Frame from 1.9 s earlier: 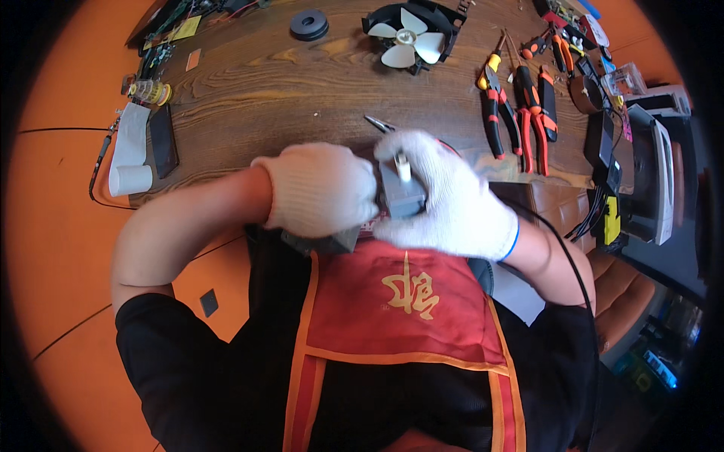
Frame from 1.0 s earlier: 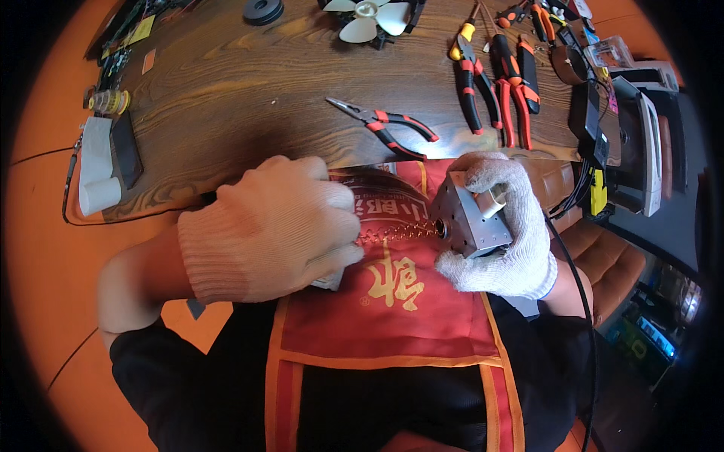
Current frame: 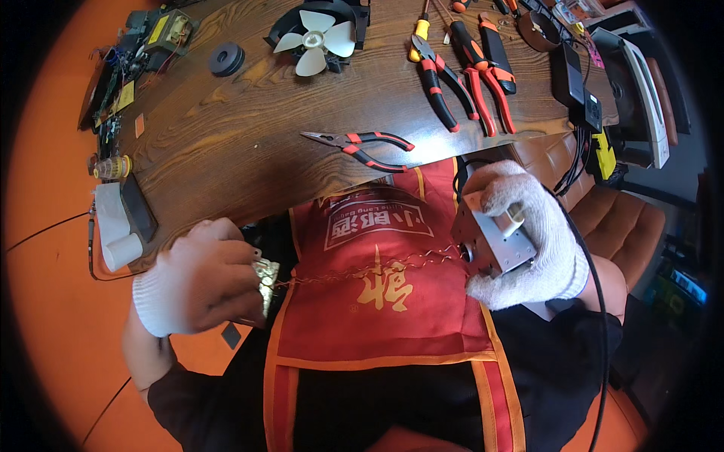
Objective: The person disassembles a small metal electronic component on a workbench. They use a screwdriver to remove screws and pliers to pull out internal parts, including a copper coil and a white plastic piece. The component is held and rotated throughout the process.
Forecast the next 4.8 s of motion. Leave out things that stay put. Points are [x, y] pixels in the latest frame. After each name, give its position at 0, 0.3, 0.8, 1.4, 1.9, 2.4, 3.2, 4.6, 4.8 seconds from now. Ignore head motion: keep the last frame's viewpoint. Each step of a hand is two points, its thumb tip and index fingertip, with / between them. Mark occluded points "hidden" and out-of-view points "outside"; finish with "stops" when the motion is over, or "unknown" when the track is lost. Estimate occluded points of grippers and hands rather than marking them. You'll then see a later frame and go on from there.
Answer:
gray metal filter box with white connector: [494, 235] [511, 223] [535, 190] [486, 270] [451, 285] [458, 307] [469, 278] [440, 291] [462, 270]
finned metal magnetron body: [260, 288] [257, 290] [263, 250] [338, 242] [339, 208] stops
twisted copper wire: [368, 271] [377, 263] [401, 218] [413, 257] [428, 278] [430, 318] [432, 293] [416, 302] [368, 310]
left hand: [256, 301]/[248, 292] [254, 289]/[248, 282] [267, 262]/[257, 251] [350, 279]/[344, 251] [426, 282]/[413, 271] [409, 333]/[401, 322] [416, 316]/[405, 305] [400, 313]/[388, 317] [368, 319]/[353, 325]
right hand: [472, 292]/[482, 210] [488, 276]/[501, 202] [510, 249]/[536, 147] [471, 306]/[461, 257] [445, 303]/[432, 262] [451, 346]/[445, 290] [454, 319]/[456, 267] [438, 317]/[441, 275] [463, 292]/[466, 252]

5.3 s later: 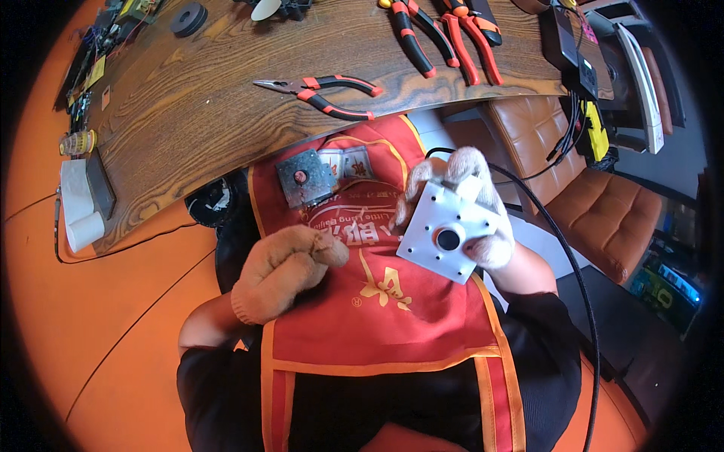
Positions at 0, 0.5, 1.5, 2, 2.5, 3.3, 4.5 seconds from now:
gray metal filter box with white connector: [447, 232] [459, 220] [170, 239] hidden hidden hidden hidden
finned metal magnetron body: [307, 177] [307, 177] [307, 177] [292, 200] [277, 226] [277, 218] [239, 116]
twisted copper wire: [322, 235] [331, 236] [332, 292] [173, 224] [139, 261] [217, 46] [161, 52]
left hand: [305, 258]/[334, 250] [309, 251]/[330, 245] [321, 310]/[329, 296] [156, 242]/[174, 238] [24, 246]/[32, 229] [256, 257]/[229, 199] [171, 141]/[201, 97]
right hand: [475, 265]/[443, 174] [446, 233]/[440, 194] [195, 250]/[159, 223] [269, 241]/[264, 230] [244, 223]/[250, 223] [217, 180]/[207, 172] [342, 97]/[352, 64]

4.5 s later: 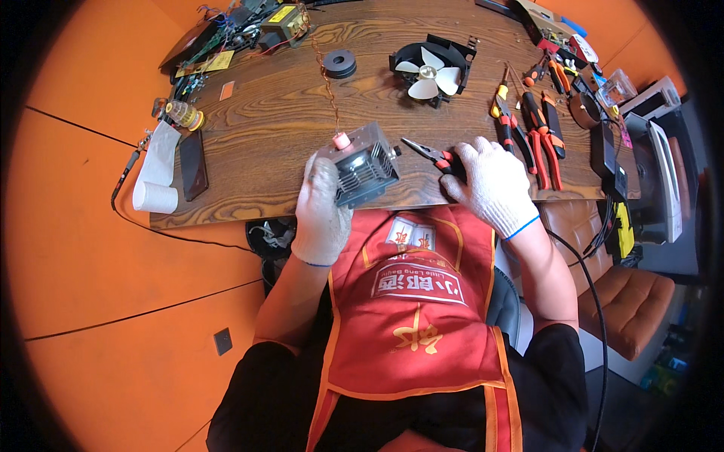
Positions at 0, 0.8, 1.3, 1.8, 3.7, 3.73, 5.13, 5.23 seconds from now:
finned metal magnetron body: [356, 167] [361, 173] [372, 180] [402, 166] [369, 188] [370, 189] [369, 207] [368, 206]
twisted copper wire: [327, 81] [343, 67] [392, 77] [429, 72] [342, 99] [337, 90] [329, 101] [330, 98]
left hand: [315, 161]/[341, 138] [292, 150]/[357, 134] [322, 151]/[360, 134] [383, 181]/[366, 132] [388, 205]/[356, 169] [388, 203]/[355, 170] [374, 211]/[340, 166] [374, 210]/[342, 163]
right hand: [448, 180]/[460, 155] [437, 186]/[453, 148] [403, 200]/[414, 164] [440, 168]/[431, 130] [423, 186]/[419, 161] [427, 189]/[423, 164] [530, 113]/[548, 112] [527, 115]/[545, 117]

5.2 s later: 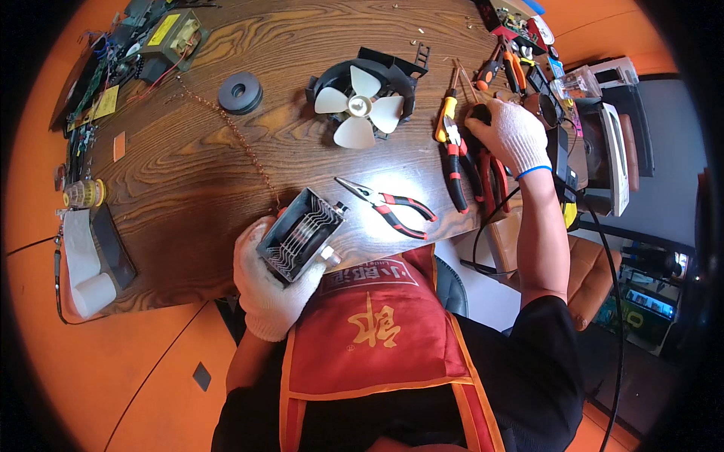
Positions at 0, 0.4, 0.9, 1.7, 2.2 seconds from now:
finned metal magnetron body: [301, 235] [312, 232] [341, 243] [344, 234] [340, 232]
twisted copper wire: [236, 136] [241, 130] [256, 143] stops
screwdriver with red shaft and black handle: [477, 110] [526, 84] [479, 203] [457, 209] [451, 208]
left hand: [310, 257]/[266, 224] [325, 269]/[267, 217] [344, 253]/[310, 226] [349, 254]/[314, 212] [344, 253]/[309, 212]
right hand: [474, 119]/[495, 118] [513, 93]/[516, 82] [505, 224]/[489, 181] [501, 222]/[477, 195] [497, 224]/[469, 192]

